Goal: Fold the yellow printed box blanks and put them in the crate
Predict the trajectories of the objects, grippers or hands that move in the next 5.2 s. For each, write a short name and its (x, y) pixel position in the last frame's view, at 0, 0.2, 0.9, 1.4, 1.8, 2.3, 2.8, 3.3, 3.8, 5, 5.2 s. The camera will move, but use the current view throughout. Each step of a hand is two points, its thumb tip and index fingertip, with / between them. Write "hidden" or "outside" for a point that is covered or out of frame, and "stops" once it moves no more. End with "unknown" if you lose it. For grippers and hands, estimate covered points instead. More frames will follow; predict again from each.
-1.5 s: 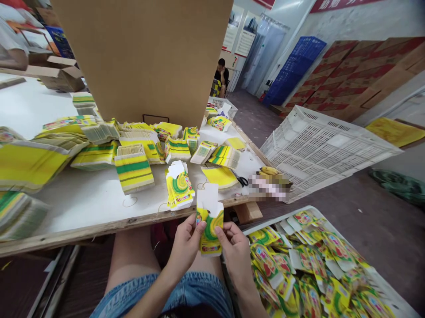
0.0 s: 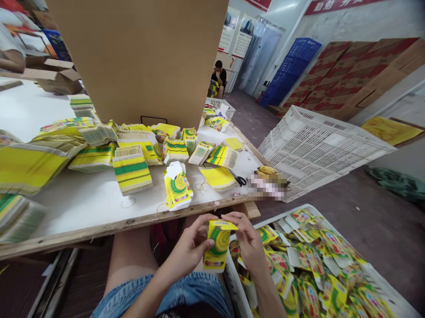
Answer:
yellow printed box blank: (218, 244) (216, 238) (213, 238) (239, 243) hidden hidden hidden hidden hidden hidden hidden
yellow printed box blank: (177, 186) (177, 186) (177, 186) (177, 186) (178, 185) (205, 213) (206, 221) (218, 234) (222, 250) (220, 248) (223, 251)
left hand: (217, 241)/(217, 220) (215, 239)/(216, 218) (212, 237)/(213, 214) (204, 223)/(208, 205) (179, 203)/(185, 199) (198, 219)/(198, 200) (205, 221)/(209, 216) (217, 240)/(213, 219) (221, 250)/(212, 212) (219, 245)/(220, 226) (223, 248)/(225, 227)
right hand: (237, 225)/(222, 221) (220, 232)/(219, 217) (218, 230)/(221, 216) (237, 226)/(237, 223) (221, 220)/(220, 225) (216, 221)/(218, 216) (210, 228)/(210, 231) (225, 234)/(225, 216) (227, 232)/(222, 239) (221, 232)/(219, 223) (229, 233)/(224, 228)

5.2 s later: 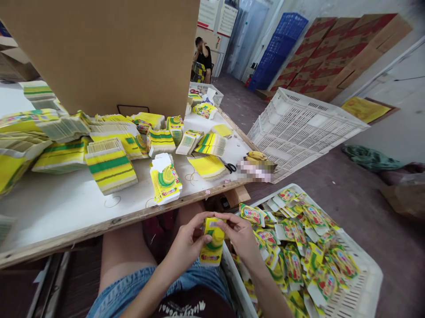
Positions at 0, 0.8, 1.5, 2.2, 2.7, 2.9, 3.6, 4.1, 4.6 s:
yellow printed box blank: (165, 178) (166, 177) (196, 188) (198, 217) (208, 224) (212, 241) (211, 237) stops
left hand: (214, 236)/(215, 216) (176, 199)/(169, 181) (185, 220)/(200, 210) (198, 220)/(203, 211) (205, 226)/(201, 204) (211, 237)/(207, 224) (212, 234)/(212, 217) stops
right hand: (219, 221)/(215, 217) (251, 214)/(250, 215) (220, 208)/(211, 202) (203, 226)/(204, 223) (215, 225)/(218, 205) (219, 225)/(216, 219) (218, 226)/(216, 214) (215, 230)/(215, 217) (212, 230)/(212, 216)

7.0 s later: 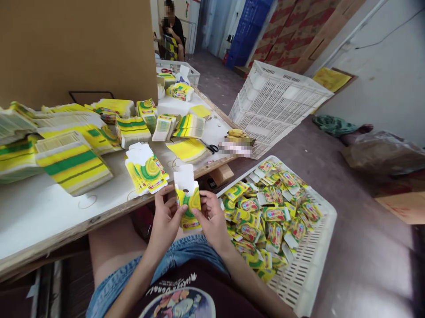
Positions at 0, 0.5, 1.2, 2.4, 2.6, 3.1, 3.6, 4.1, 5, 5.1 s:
yellow printed box blank: (189, 201) (196, 218) (195, 218) (192, 220) (192, 221) (226, 235) hidden hidden hidden hidden
yellow printed box blank: (148, 168) (148, 168) (148, 168) (148, 168) (148, 168) (148, 168) (146, 170) (161, 192) (174, 194) (175, 198)
left hand: (188, 203)/(176, 187) (196, 217)/(192, 205) (196, 216)/(192, 195) (194, 215)/(192, 197) (194, 214)/(191, 197) (190, 208)/(193, 194) (167, 199)/(161, 181) (155, 197)/(164, 182) (173, 201)/(162, 183) (173, 202)/(166, 184)
right hand: (193, 207)/(198, 195) (201, 211)/(200, 198) (203, 203)/(200, 204) (198, 208)/(197, 194) (200, 203)/(198, 195) (216, 211)/(218, 213) (164, 178)/(169, 170) (175, 197)/(176, 192) (182, 198)/(185, 179) (184, 198)/(185, 178)

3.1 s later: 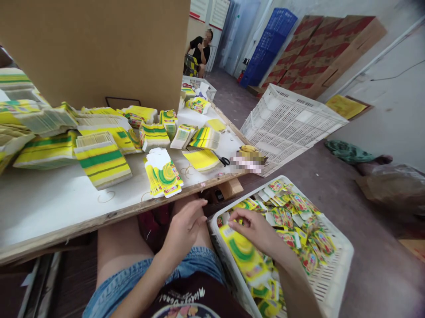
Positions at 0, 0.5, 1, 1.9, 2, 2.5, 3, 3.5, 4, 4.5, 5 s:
yellow printed box blank: (165, 172) (164, 173) (178, 197) (191, 201) (192, 204) (199, 219) (199, 221) (198, 221) (213, 229) (269, 248) (269, 248)
yellow printed box blank: hidden hidden (156, 171) (156, 171) (156, 171) (156, 171) (156, 171) (156, 171) (156, 171) (160, 172) (171, 187)
left hand: (204, 217)/(207, 203) (181, 204)/(178, 187) (174, 200)/(181, 187) (189, 207)/(179, 188) (190, 209)/(183, 189) (199, 222)/(195, 208) (198, 220)/(196, 199) (197, 220)/(195, 200) (201, 218)/(201, 200) (172, 197)/(171, 181) (164, 192)/(156, 177)
right hand: (228, 224)/(229, 226) (179, 184)/(184, 176) (191, 203)/(191, 199) (197, 206)/(201, 187) (200, 206)/(202, 186) (205, 206)/(203, 209) (215, 198)/(204, 200) (200, 213)/(202, 200) (214, 211)/(211, 212) (187, 191)/(186, 188) (188, 188)/(187, 183)

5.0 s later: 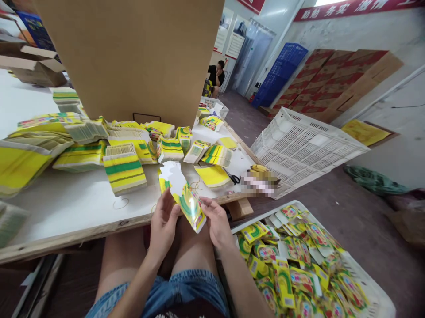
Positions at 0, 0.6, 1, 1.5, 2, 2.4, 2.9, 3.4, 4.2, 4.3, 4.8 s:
yellow printed box blank: (188, 202) (189, 215) (196, 216) (207, 233) (209, 234) (206, 237) (205, 240) (205, 242) hidden hidden hidden
yellow printed box blank: hidden (173, 186) (173, 186) (173, 186) (173, 186) (173, 186) (173, 186) (173, 186) (172, 186) (172, 186) (184, 209)
left hand: (178, 205)/(171, 190) (189, 215)/(192, 207) (195, 218)/(183, 201) (207, 236)/(205, 221) (207, 234)/(203, 210) (204, 232)/(203, 213) (206, 233)/(202, 215) (207, 234)/(203, 215) (185, 215)/(184, 197) (185, 215)/(184, 196) (182, 210)/(191, 201)
right hand: (201, 204)/(200, 199) (198, 223)/(195, 221) (201, 224)/(205, 212) (210, 226)/(207, 225) (222, 215)/(220, 201) (210, 228)/(208, 212) (208, 228)/(209, 214) (216, 222)/(209, 213) (191, 198)/(191, 191) (186, 193)/(188, 184) (197, 215)/(195, 211)

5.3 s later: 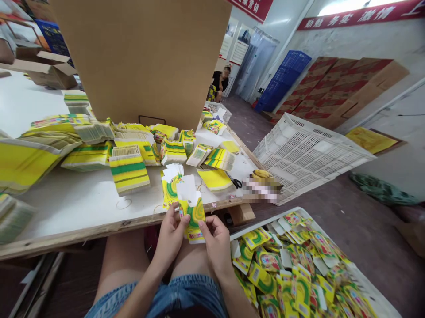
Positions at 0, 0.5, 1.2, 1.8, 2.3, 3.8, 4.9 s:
yellow printed box blank: (192, 212) (201, 230) (203, 235) (206, 236) hidden hidden hidden
yellow printed box blank: (172, 185) (172, 185) (172, 185) (172, 185) (177, 187) (190, 216) (206, 235)
left hand: (191, 214)/(184, 203) (202, 234)/(198, 216) (203, 233)/(203, 213) (207, 234)/(205, 214) (184, 214)/(182, 197) (190, 219)/(182, 199) (203, 236)/(199, 210)
right hand: (200, 220)/(200, 225) (207, 224)/(205, 218) (208, 228)/(206, 214) (212, 218)/(208, 213) (211, 221)/(208, 217) (195, 224)/(204, 202) (215, 219)/(213, 208)

